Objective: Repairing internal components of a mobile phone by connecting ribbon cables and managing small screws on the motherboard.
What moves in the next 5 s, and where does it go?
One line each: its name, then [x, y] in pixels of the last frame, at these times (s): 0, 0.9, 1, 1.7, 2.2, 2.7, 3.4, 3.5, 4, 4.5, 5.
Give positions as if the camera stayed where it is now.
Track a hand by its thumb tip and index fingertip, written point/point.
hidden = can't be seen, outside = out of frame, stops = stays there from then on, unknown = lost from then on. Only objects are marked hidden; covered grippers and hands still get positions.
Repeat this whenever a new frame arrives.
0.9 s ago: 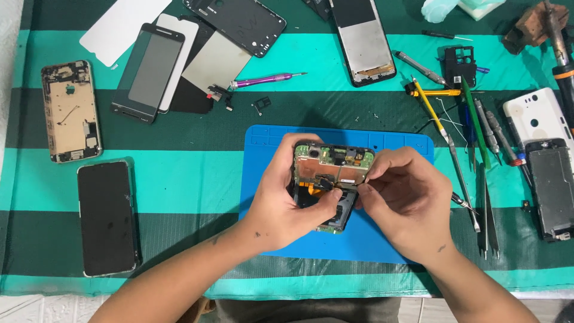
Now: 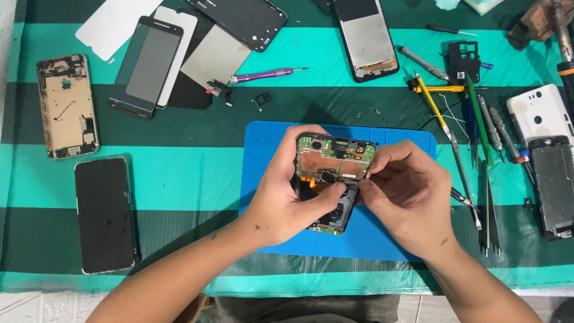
opened phone with exposed motherboard: [330, 182] [327, 181] [326, 181] [320, 176] [327, 180] [325, 181] [254, 135] [221, 119] [173, 112] [199, 162] [198, 158]
left hand: [342, 186]/[329, 142] [338, 180]/[325, 145] [335, 181]/[324, 149] [331, 176]/[318, 138] [338, 189]/[328, 143] [339, 183]/[325, 148] [279, 134]/[234, 81] [247, 119]/[187, 59] [193, 107]/[134, 55] [215, 152]/[180, 109] [212, 148]/[176, 107]
right hand: [359, 181]/[373, 174] [357, 181]/[369, 175] [356, 182]/[368, 176] [357, 178]/[363, 166] [354, 180]/[369, 172] [352, 182]/[367, 172] [397, 145]/[411, 142] [403, 135]/[411, 135] [354, 156]/[349, 142] [292, 137]/[287, 127] [290, 135]/[288, 126]

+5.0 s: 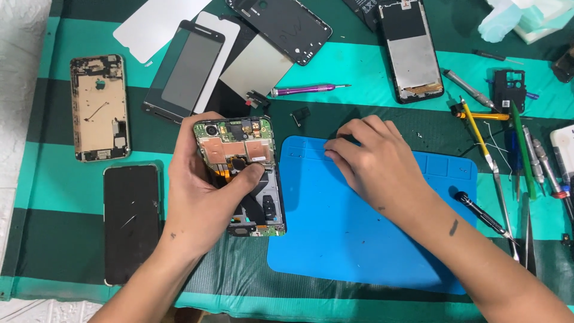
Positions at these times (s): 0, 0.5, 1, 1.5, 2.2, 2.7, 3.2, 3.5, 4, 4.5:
opened phone with exposed motherboard: [244, 177] [245, 177] [251, 173] [247, 162] [249, 169] stops
black precision screwdriver: [482, 214] [482, 214] [482, 214] [511, 197] [316, 133] [308, 135] [310, 133] [310, 133] [312, 131] [307, 135]
black smartphone in clear case: [132, 223] [132, 223] [132, 223] [139, 204] stops
left hand: [260, 167]/[226, 122] [262, 166]/[229, 121] [267, 164]/[242, 125] [263, 150]/[241, 107] [264, 159]/[246, 120] stops
right hand: [328, 154]/[327, 144] [329, 153]/[329, 141] [491, 205]/[485, 189] [493, 207]/[503, 187] [304, 149]/[303, 134] [298, 151]/[297, 129] [300, 150]/[298, 127] [302, 151]/[300, 125] [302, 150]/[301, 126] [295, 152]/[294, 128]

